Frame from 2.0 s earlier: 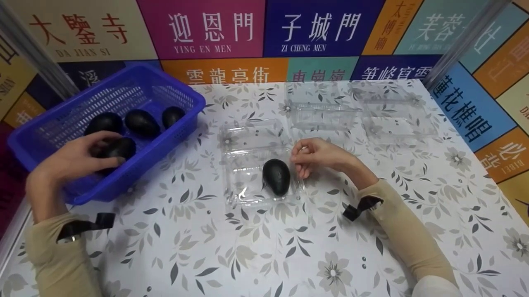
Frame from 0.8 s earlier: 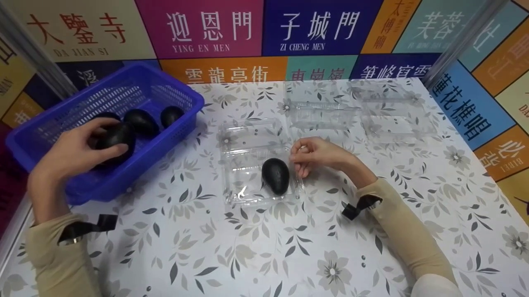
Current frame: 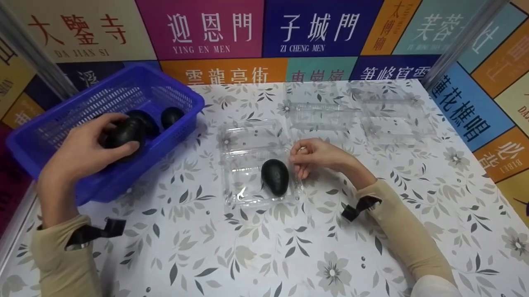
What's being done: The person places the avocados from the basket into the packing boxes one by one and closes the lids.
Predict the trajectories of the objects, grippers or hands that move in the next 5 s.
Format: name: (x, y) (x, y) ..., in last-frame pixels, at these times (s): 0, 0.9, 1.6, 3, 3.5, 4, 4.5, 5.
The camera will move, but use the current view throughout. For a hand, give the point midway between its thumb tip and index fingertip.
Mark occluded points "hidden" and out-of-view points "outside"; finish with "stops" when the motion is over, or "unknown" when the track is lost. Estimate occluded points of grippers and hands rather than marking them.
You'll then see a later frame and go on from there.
dark avocado: (125, 136) (147, 136) (167, 141) (215, 159) (229, 166) (242, 171) (251, 177) (252, 179)
left hand: (139, 128) (161, 127) (181, 130) (227, 148) (241, 154) (255, 160) (265, 168) (265, 171)

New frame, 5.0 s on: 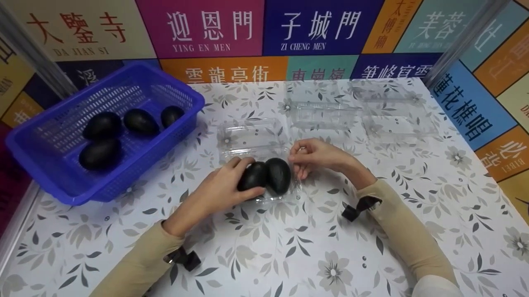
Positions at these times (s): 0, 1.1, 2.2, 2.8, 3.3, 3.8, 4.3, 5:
left hand: (266, 170) (262, 164) (255, 167) (253, 166) (252, 161) (236, 144) (225, 143) (228, 149)
right hand: (296, 157) (295, 157) (295, 157) (295, 157) (295, 157) (295, 155) (293, 147) (291, 146)

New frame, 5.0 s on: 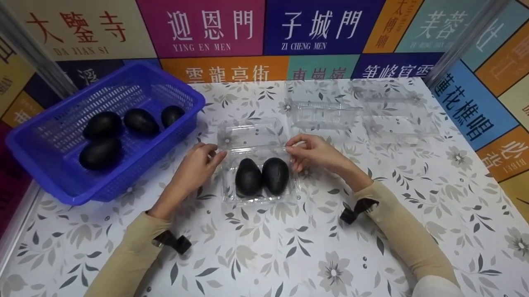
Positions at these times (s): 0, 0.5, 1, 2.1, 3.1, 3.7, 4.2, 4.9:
dark avocado: (248, 177) (248, 177) (248, 177) (248, 177) (247, 169) (246, 168) (247, 167) (246, 156)
dark avocado: (275, 175) (275, 175) (275, 175) (275, 175) (273, 168) (274, 167) (274, 167) (271, 155)
clear plastic clamshell box: (256, 164) (257, 161) (257, 159) (257, 165) (256, 164) (256, 165) (257, 164) (255, 153)
right hand: (291, 146) (292, 143) (293, 142) (295, 141) (296, 138) (295, 144) (298, 155) (294, 147)

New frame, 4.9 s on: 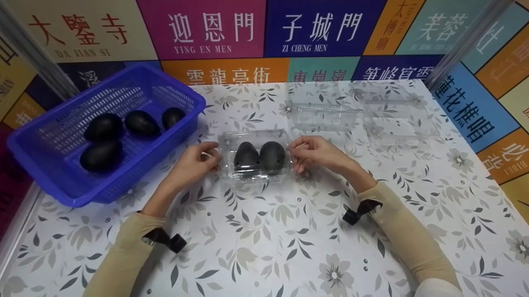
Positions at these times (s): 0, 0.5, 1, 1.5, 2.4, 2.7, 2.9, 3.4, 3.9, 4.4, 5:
dark avocado: (246, 158) (246, 152) (246, 151) (246, 151) (246, 151) (246, 151) (246, 151) (245, 150) (245, 146) (244, 142) (243, 134)
dark avocado: (272, 157) (271, 151) (271, 150) (271, 150) (271, 150) (271, 150) (271, 150) (271, 148) (270, 145) (269, 141) (267, 132)
clear plastic clamshell box: (255, 155) (254, 151) (255, 151) (256, 151) (256, 150) (255, 149) (255, 150) (255, 149) (255, 146) (254, 141) (252, 133)
left hand: (226, 148) (226, 152) (228, 159) (230, 167) (231, 170) (231, 170) (231, 169) (231, 170) (231, 165) (230, 158) (228, 147)
right hand: (295, 149) (293, 144) (296, 150) (298, 162) (295, 164) (295, 163) (295, 163) (296, 163) (293, 159) (292, 153) (289, 144)

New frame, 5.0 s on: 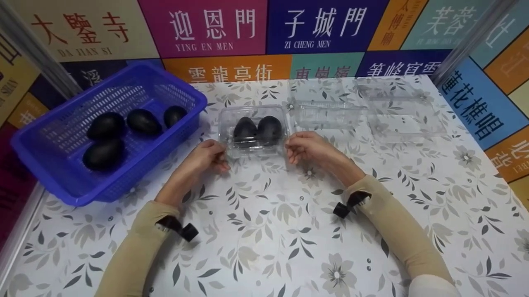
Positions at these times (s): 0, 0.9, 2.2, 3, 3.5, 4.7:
dark avocado: (245, 132) (241, 119) (237, 108) (235, 104) stops
dark avocado: (269, 130) (265, 116) (259, 106) (256, 102) stops
clear plastic clamshell box: (254, 131) (249, 117) (244, 107) (241, 103) stops
left hand: (230, 145) (227, 132) (224, 123) (223, 115) (229, 119) (244, 115)
right hand: (291, 142) (284, 127) (278, 115) (273, 112) (270, 117) (285, 102)

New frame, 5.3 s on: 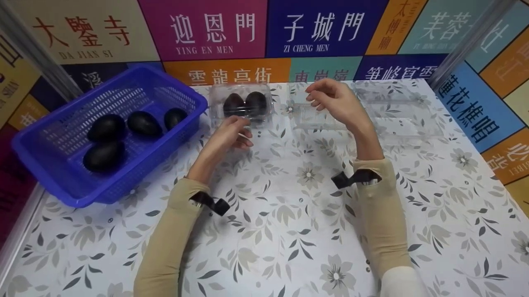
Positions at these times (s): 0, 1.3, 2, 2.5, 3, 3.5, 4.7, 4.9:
clear plastic clamshell box: (322, 117) (322, 117) (322, 117) (325, 116) (325, 120) (325, 121) (325, 128) (325, 129)
left hand: (254, 119) (289, 113) (297, 111) (300, 117) (300, 126) (297, 128) (299, 134) (300, 134)
right hand: (314, 88) (360, 89) (362, 105) (359, 115) (358, 127) (359, 132) stops

